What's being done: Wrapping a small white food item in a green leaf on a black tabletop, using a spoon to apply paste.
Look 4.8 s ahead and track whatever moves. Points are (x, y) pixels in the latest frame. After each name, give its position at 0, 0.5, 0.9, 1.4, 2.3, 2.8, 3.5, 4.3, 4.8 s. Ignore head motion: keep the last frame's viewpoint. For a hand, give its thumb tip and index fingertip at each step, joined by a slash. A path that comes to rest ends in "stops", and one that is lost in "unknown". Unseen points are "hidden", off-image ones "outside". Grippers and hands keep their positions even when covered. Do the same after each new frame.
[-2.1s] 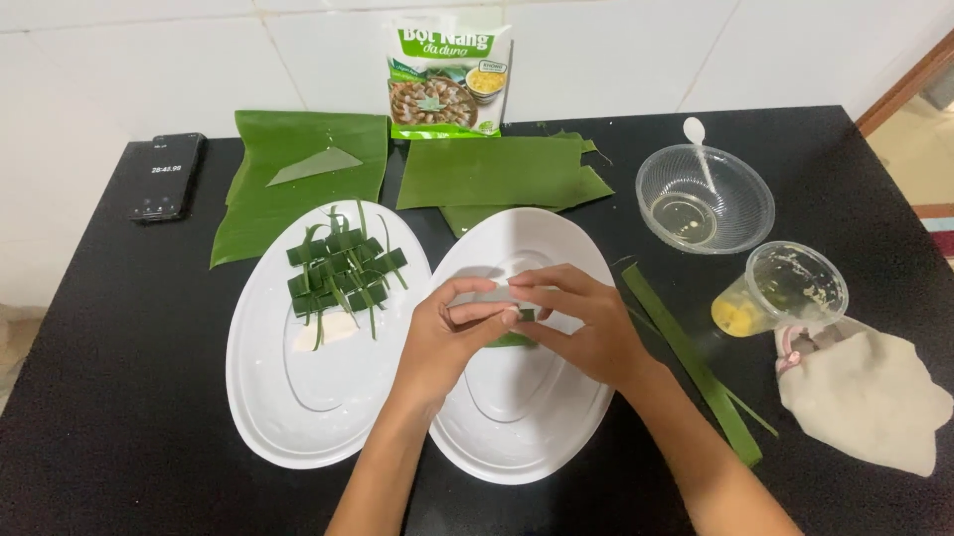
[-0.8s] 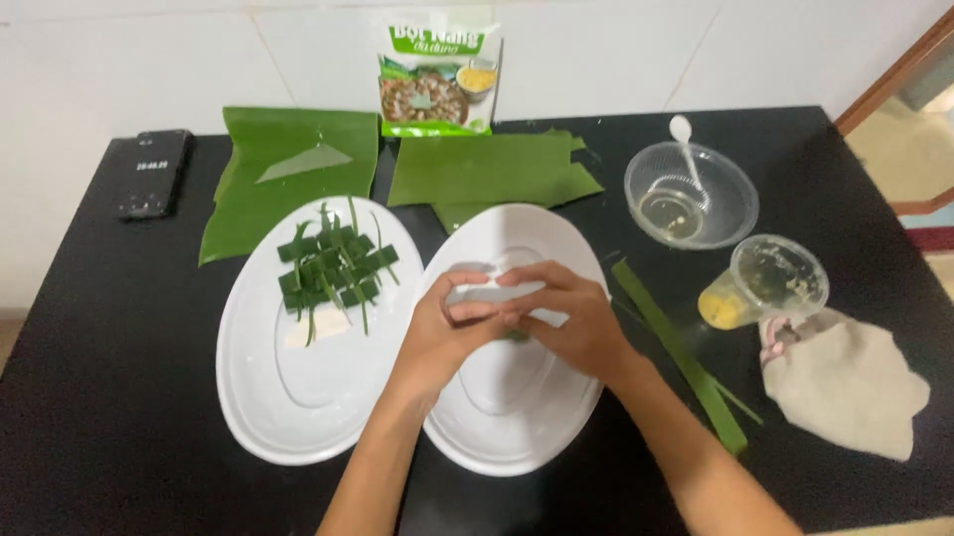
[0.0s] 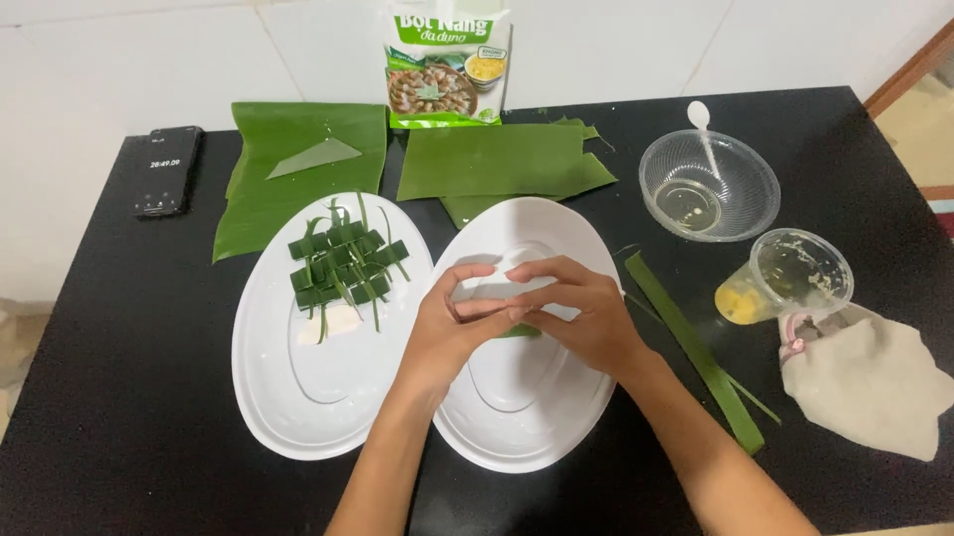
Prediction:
left hand: (524, 314)/(496, 272) (516, 303)/(507, 284) (514, 305)/(507, 291) (508, 300)/(505, 289) (521, 309)/(503, 278) (525, 317)/(500, 280) (531, 319)/(499, 276) (514, 304)/(507, 293) (516, 300)/(506, 283)
right hand: (516, 314)/(508, 305) (520, 301)/(512, 292) (522, 297)/(516, 285) (520, 299)/(512, 297) (516, 309)/(505, 296) (516, 316)/(506, 306) (515, 320)/(506, 311) (522, 306)/(514, 292) (518, 301)/(503, 287)

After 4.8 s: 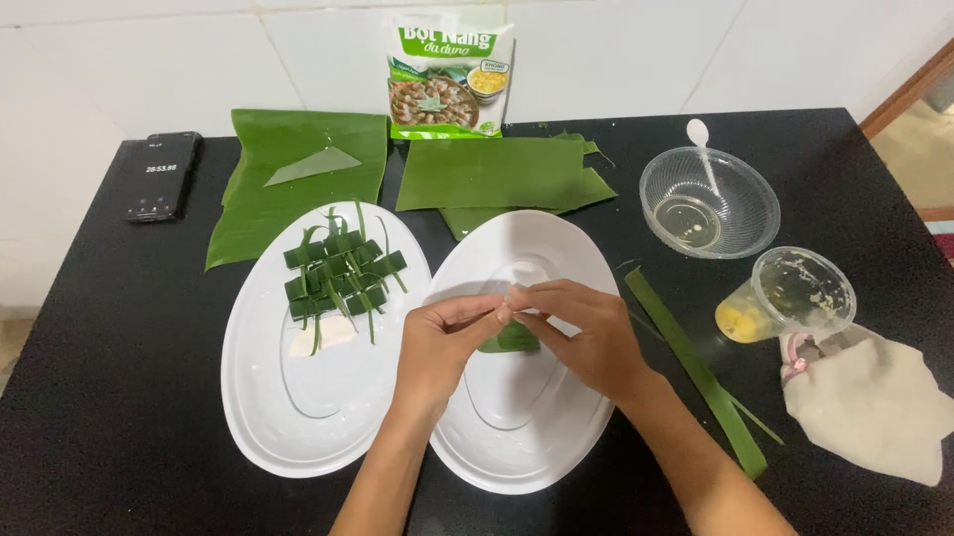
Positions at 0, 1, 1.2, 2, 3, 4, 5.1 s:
left hand: (516, 313)/(506, 296) (527, 335)/(500, 290) (529, 338)/(499, 292) (516, 315)/(508, 305) (523, 331)/(507, 296) (528, 336)/(505, 289) (514, 318)/(509, 307)
right hand: (518, 315)/(503, 300) (513, 334)/(506, 320) (510, 334)/(503, 322) (523, 315)/(518, 304) (515, 328)/(507, 320) (512, 335)/(504, 319) (524, 316)/(515, 312)

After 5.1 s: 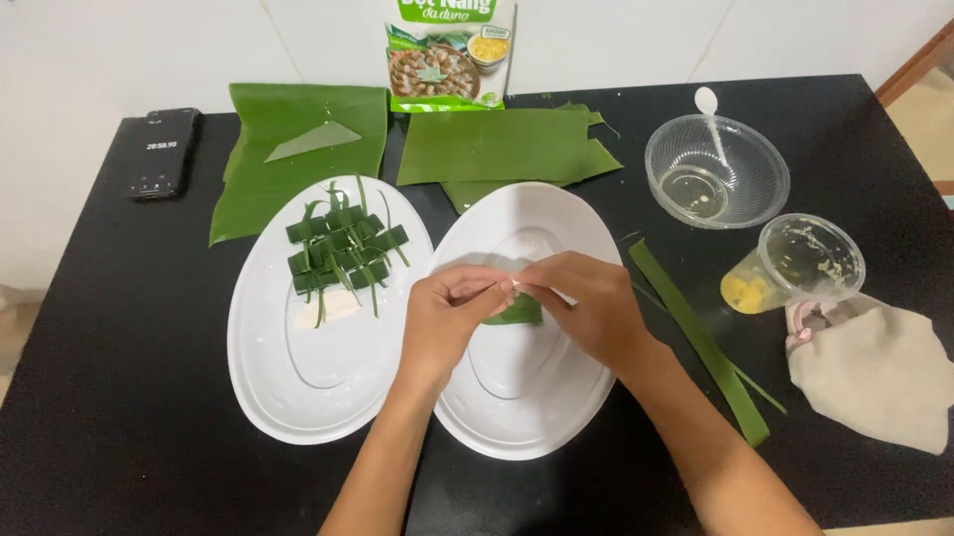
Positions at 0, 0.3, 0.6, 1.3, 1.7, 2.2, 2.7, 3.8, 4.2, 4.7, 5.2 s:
small white dough piece: (516, 283) (505, 281) hidden hidden hidden hidden (515, 282) (521, 271) (522, 273) (518, 268) (499, 265)
left hand: (515, 287)/(510, 276) (525, 289)/(517, 272) (524, 282)/(511, 269) (525, 304)/(506, 267) (530, 307)/(507, 264) (532, 304)/(506, 259) (520, 291)/(511, 274) (509, 280)/(501, 262) (522, 277)/(520, 265) (518, 277)/(513, 263) (513, 277)/(505, 253)
right hand: (526, 285)/(516, 281) (529, 286)/(519, 280) (513, 288)/(508, 275) (513, 302)/(506, 291) (513, 306)/(504, 294) (508, 312)/(501, 295) (523, 289)/(516, 275) (524, 283)/(517, 266) (524, 284)/(520, 265) (528, 279)/(525, 259) (521, 286)/(505, 270)

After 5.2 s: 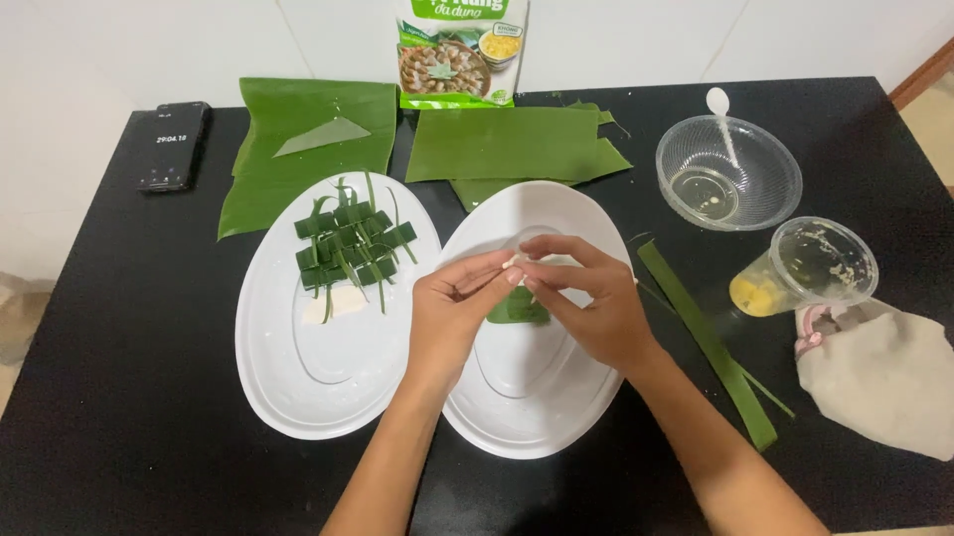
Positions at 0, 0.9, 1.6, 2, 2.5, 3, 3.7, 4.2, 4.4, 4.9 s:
small white dough piece: (510, 262) hidden hidden hidden (525, 283) (526, 267) hidden hidden hidden (529, 279)
left hand: (524, 274)/(515, 250) (534, 299)/(514, 264) (539, 309)/(512, 269) (534, 304)/(502, 267) (526, 286)/(513, 272) (532, 283)/(524, 266) (537, 303)/(522, 271) (538, 310)/(519, 269) (538, 301)/(520, 268) (529, 288)/(523, 273)
right hand: (531, 284)/(516, 267) (527, 297)/(517, 287) (520, 309)/(514, 295) (527, 302)/(520, 289) (535, 286)/(527, 283) (531, 286)/(523, 285) (525, 300)/(516, 286) (523, 309)/(514, 294) (522, 302)/(517, 283) (539, 282)/(531, 271)

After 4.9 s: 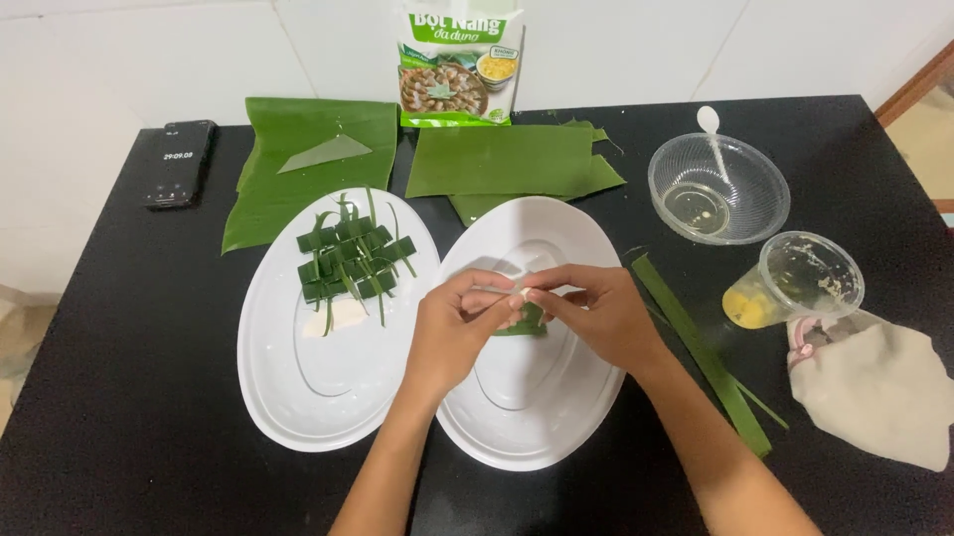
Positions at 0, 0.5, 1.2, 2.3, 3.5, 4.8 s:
small white dough piece: (525, 293) (514, 321) stops
small banana leaf square: (522, 317) (509, 319) (502, 322) (497, 315) stops
left hand: (525, 302)/(519, 288) (486, 324)/(493, 323) (480, 312)/(498, 300) (502, 345)/(499, 297) stops
right hand: (535, 296)/(527, 285) (519, 311)/(510, 308) (540, 292)/(532, 286) (527, 356)/(514, 329) (520, 324)/(512, 319) (522, 339)/(512, 328)

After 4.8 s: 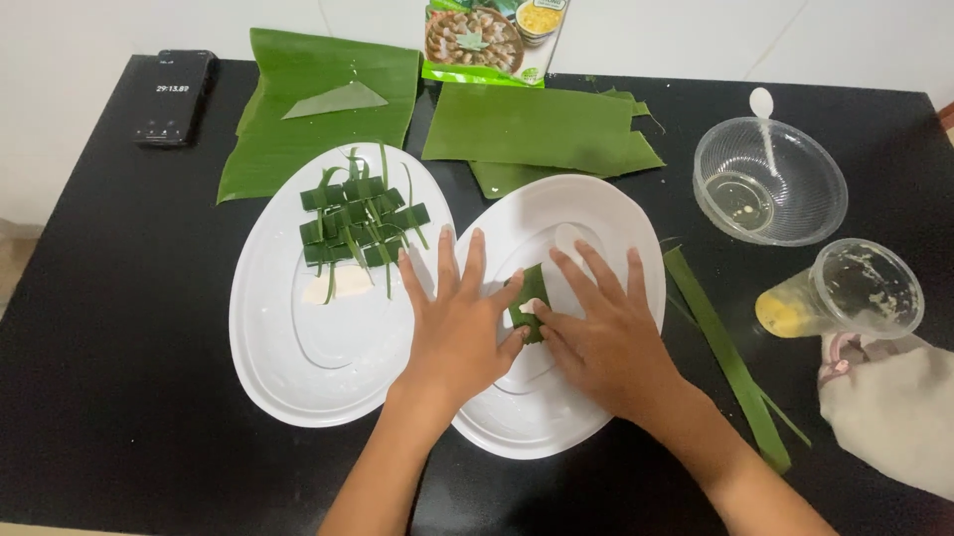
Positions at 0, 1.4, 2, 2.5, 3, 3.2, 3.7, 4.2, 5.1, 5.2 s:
right hand: (542, 328)/(532, 314) (552, 314)/(520, 301) (537, 324)/(515, 309) (539, 331)/(513, 317) (543, 324)/(523, 303) (542, 320)/(524, 303) (548, 328)/(521, 311) (542, 338)/(518, 322) (542, 324)/(518, 311) (549, 320)/(528, 308)

